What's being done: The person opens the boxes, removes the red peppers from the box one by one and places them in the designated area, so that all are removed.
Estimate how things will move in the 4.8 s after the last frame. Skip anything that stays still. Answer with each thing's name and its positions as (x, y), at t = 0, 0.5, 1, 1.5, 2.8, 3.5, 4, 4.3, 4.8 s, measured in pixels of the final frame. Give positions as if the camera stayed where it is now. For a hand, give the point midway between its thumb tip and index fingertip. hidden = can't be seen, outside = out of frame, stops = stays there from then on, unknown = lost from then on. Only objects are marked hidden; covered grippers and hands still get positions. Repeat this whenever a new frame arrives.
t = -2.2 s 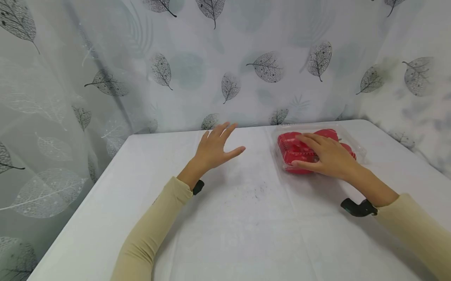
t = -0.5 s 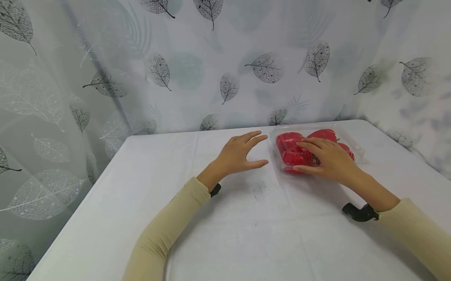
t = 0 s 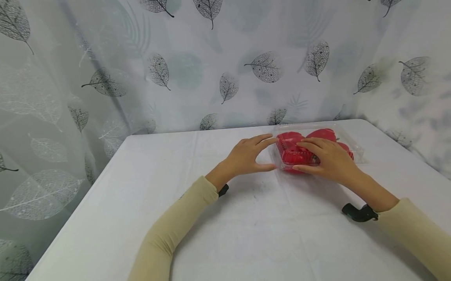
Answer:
left hand: (279, 154) (287, 157) (291, 157) stops
right hand: (301, 157) (302, 158) (302, 158) (302, 158) (313, 158) (321, 158) (323, 157) (326, 155) (328, 156)

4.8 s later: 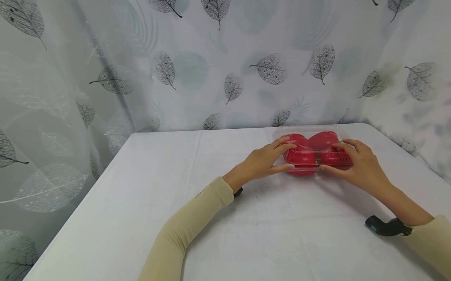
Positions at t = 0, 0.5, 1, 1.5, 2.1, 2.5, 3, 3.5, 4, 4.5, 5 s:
right hand: (331, 159) (334, 156) (341, 156) (341, 157) (345, 158) (346, 158) (348, 158) (350, 158) (352, 158) (355, 158) (358, 159)

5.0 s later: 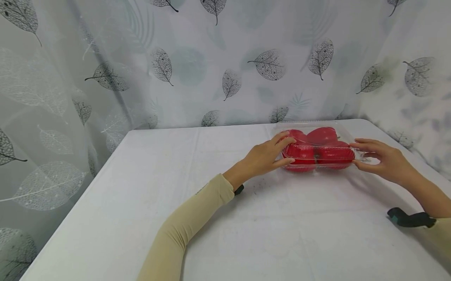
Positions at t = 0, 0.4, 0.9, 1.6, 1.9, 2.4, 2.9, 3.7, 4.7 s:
left hand: (295, 152) (296, 153) (294, 153) (294, 154) (293, 153) (292, 151) (291, 148) stops

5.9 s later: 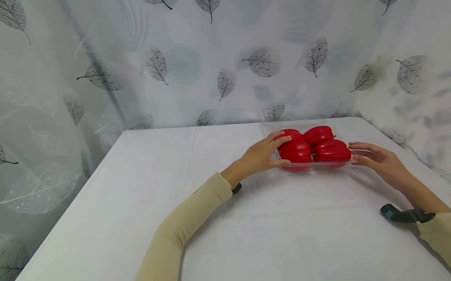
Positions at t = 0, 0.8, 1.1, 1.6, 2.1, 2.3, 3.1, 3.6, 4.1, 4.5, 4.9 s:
left hand: (291, 151) (297, 152) (298, 151) stops

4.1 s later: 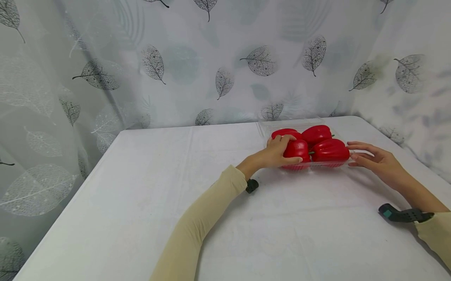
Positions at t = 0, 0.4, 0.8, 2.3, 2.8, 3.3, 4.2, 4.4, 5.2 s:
red bell pepper: (295, 154) (295, 153) (296, 152) hidden (298, 149) (296, 147) (296, 147) (296, 147) (294, 144)

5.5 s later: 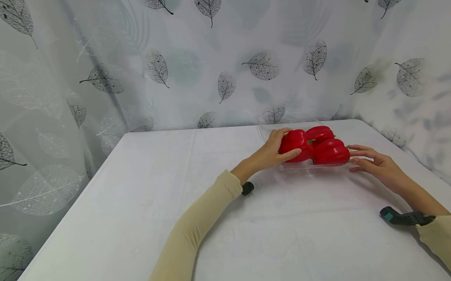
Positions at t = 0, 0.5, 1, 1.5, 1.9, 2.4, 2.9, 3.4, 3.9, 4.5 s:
red bell pepper: (295, 146) (294, 146) (292, 145) (292, 143) (290, 141) (285, 140) (273, 139) (269, 139) (265, 137) (260, 136)
left hand: (297, 142) (297, 141) (296, 139) (295, 138) (292, 137) (287, 137) (276, 135) (272, 134) (267, 132) (262, 131)

